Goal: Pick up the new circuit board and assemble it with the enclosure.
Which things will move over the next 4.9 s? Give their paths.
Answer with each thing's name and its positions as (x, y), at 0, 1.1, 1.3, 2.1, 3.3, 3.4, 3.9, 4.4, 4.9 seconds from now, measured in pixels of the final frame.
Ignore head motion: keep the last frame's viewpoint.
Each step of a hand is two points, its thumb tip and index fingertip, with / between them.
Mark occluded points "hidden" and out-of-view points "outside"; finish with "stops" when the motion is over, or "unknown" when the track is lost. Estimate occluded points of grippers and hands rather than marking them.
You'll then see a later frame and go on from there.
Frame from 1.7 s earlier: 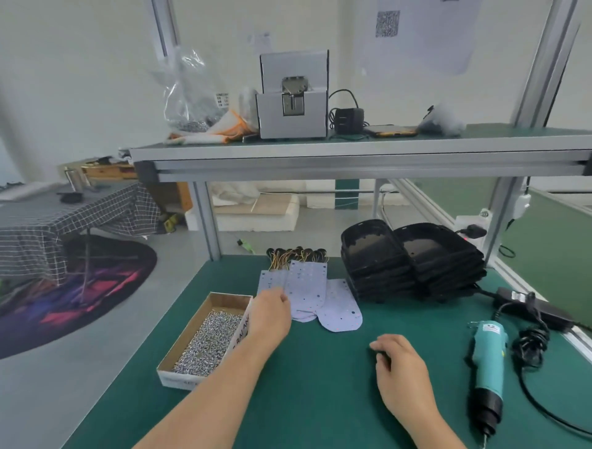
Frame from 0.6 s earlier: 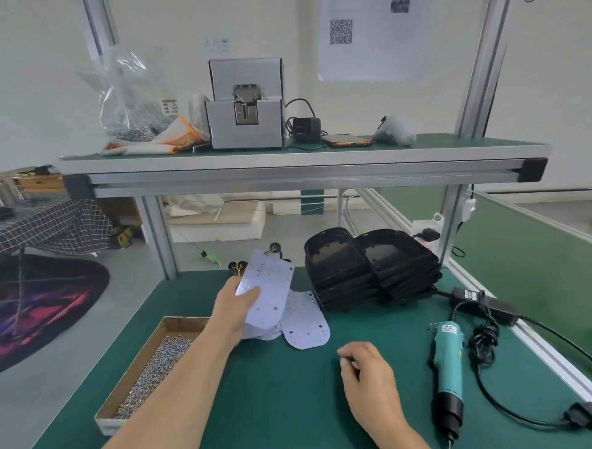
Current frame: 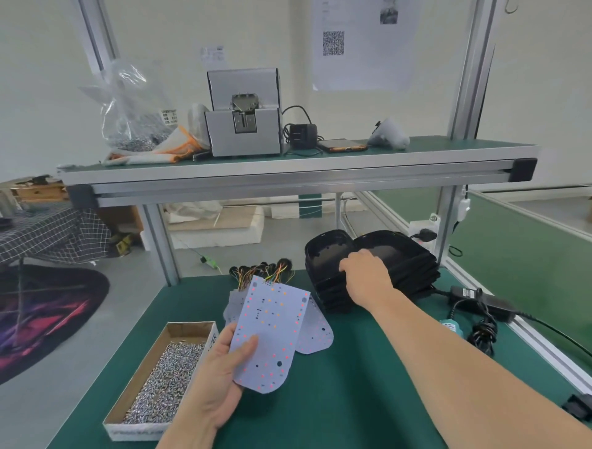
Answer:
white LED circuit board with cable: (270, 334) (280, 339) (258, 308) (245, 290) (256, 320) (258, 321) (273, 332) (281, 352) (287, 337)
black plastic enclosure: (331, 256) (316, 393) (316, 393) (316, 393) (316, 393) (316, 393) (316, 393) (319, 404) (327, 392)
left hand: (255, 342)/(258, 326) (257, 343)/(265, 323) (246, 314)/(259, 296) (240, 288)/(243, 317) (250, 322)/(261, 336) (251, 323)/(270, 327) (253, 329)/(264, 323) (267, 352)/(281, 351) (275, 341)/(286, 340)
right hand: (356, 273)/(342, 264) (313, 283)/(311, 244) (293, 259)/(290, 284) (290, 329)/(280, 311) (362, 242)/(371, 243) (369, 245)/(381, 256) (364, 332)/(372, 356) (376, 362)/(374, 380) (358, 358)/(349, 356)

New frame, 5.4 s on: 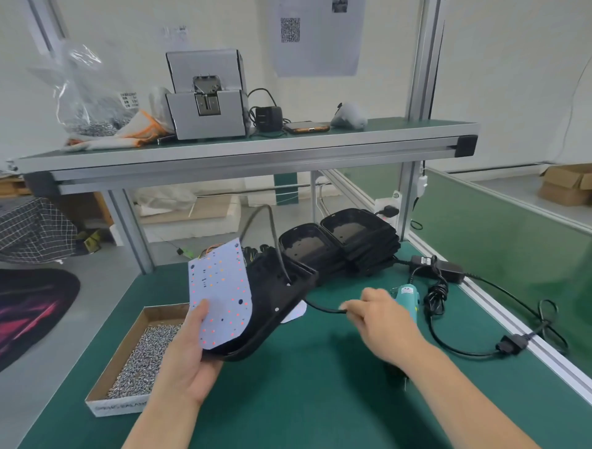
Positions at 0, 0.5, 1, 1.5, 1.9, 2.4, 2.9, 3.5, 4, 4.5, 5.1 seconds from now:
white LED circuit board with cable: (220, 293) (251, 303) (246, 305) (244, 304) (249, 317) (262, 331) (256, 351) (270, 348) (266, 355) (270, 365) (276, 351)
black plastic enclosure: (262, 303) (284, 303) (280, 303) (281, 303) (283, 296) (292, 314) (284, 347) (291, 340) (288, 348) (295, 339) (291, 342)
left hand: (209, 301)/(220, 293) (238, 308)/(249, 296) (235, 316)/(245, 299) (234, 315)/(247, 299) (232, 322)/(246, 307) (250, 343)/(257, 325) (264, 320)/(270, 309) (281, 323)/(290, 313) (272, 326)/(280, 313) (286, 326)/(292, 320) (290, 326)/(283, 330)
right hand: (352, 309)/(340, 304) (293, 307)/(287, 287) (351, 303)/(332, 284) (318, 272)/(305, 304) (334, 252)/(326, 278) (285, 279)/(287, 277) (286, 311)/(280, 301) (293, 303)/(290, 299) (292, 307)/(289, 299) (305, 304)/(306, 297) (295, 310)/(300, 304)

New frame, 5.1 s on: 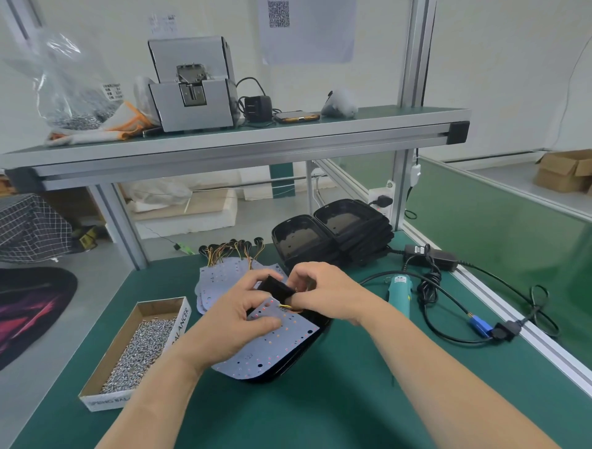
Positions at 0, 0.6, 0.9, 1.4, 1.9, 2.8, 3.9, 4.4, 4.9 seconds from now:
white LED circuit board with cable: (267, 343) (272, 342) (268, 343) (278, 333) (270, 343) (263, 333) (252, 341) (255, 364) (269, 373)
black plastic enclosure: (282, 333) (284, 335) (276, 335) (278, 328) (280, 339) (270, 331) (255, 338) (280, 326) (283, 335)
left hand: (281, 317)/(274, 321) (286, 323)/(270, 326) (285, 325)/(277, 322) (280, 315)/(287, 317) (287, 318)/(288, 309) (242, 285)/(241, 275) (231, 284)/(233, 293) (236, 294)/(247, 295) (250, 302)/(258, 309)
right hand: (286, 302)/(292, 295) (300, 313)/(301, 310) (293, 303)/(292, 308) (294, 297)/(280, 295) (295, 305)/(293, 306) (285, 292)/(270, 300) (289, 281)/(261, 276) (272, 290)/(269, 271) (271, 296)/(285, 283)

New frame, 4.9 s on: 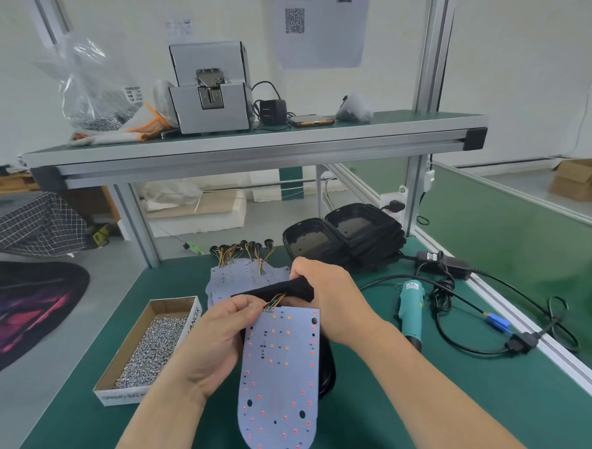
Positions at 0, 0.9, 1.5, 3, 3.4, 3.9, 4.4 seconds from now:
white LED circuit board with cable: (280, 376) (324, 347) (311, 360) (293, 332) (295, 329) (288, 328) (279, 327)
black plastic enclosure: (294, 338) (282, 320) (278, 330) (294, 332) (295, 330) (289, 328) (280, 328)
left hand: (262, 304)/(270, 311) (277, 290)/(275, 258) (260, 286)/(273, 267) (255, 270)/(265, 282) (279, 265)/(268, 271) (279, 283)/(268, 271) (272, 296)/(269, 287)
right hand: (283, 298)/(298, 287) (310, 279)/(312, 276) (301, 287)/(296, 273) (292, 274)/(291, 277) (288, 279)/(290, 273) (308, 281)/(308, 279) (301, 298)/(307, 294)

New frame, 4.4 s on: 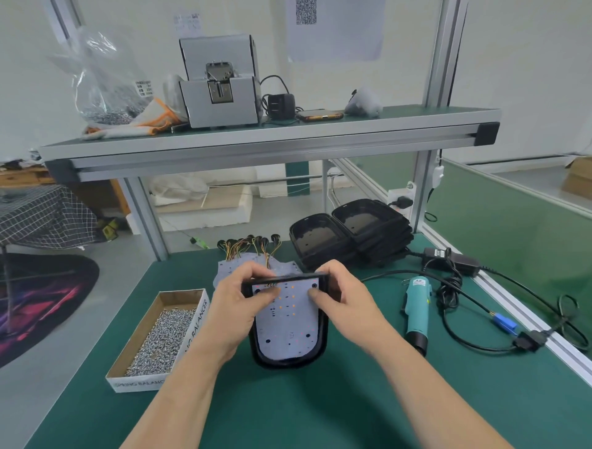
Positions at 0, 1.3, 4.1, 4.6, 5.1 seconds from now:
black plastic enclosure: (288, 320) (278, 350) (251, 309) (250, 318) (271, 324)
left hand: (280, 289)/(277, 280) (272, 317)/(266, 332) unknown
right hand: (308, 291)/(315, 287) (272, 304)/(287, 316) (292, 270)/(285, 253) (287, 280)/(284, 262) (290, 290)/(280, 268)

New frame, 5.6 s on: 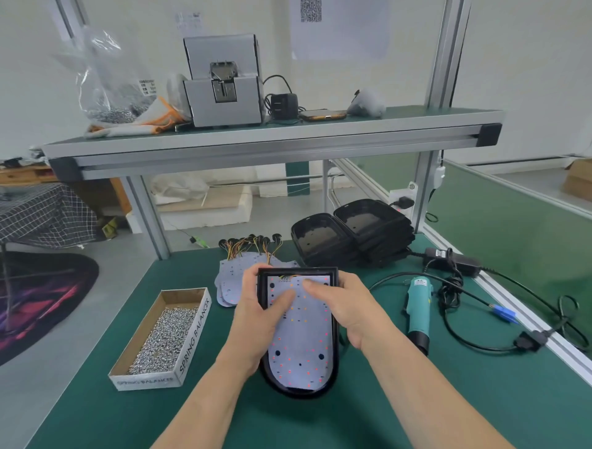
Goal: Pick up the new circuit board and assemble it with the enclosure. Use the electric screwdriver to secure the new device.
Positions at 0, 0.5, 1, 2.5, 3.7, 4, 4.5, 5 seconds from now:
white LED circuit board with cable: (300, 331) (304, 336) (284, 338) (213, 300) (281, 345) stops
black plastic enclosure: (299, 332) (305, 336) (284, 336) (210, 300) (281, 346) stops
teal electric screwdriver: (419, 315) (419, 315) (417, 320) (469, 307) (359, 315) (363, 311) (360, 311) (346, 279)
left hand: (293, 290)/(279, 267) (297, 310)/(287, 275) (271, 321)/(254, 298) (191, 299)/(164, 281) (251, 306)/(243, 321) (177, 325)/(178, 310) (168, 313)/(173, 323) (238, 310)/(244, 308)
right hand: (303, 283)/(299, 278) (310, 289)/(307, 287) (401, 310)/(433, 300) (457, 284)/(450, 278) (354, 281)/(357, 288) (361, 278)/(359, 289) (359, 277)/(360, 287) (349, 246)/(352, 257)

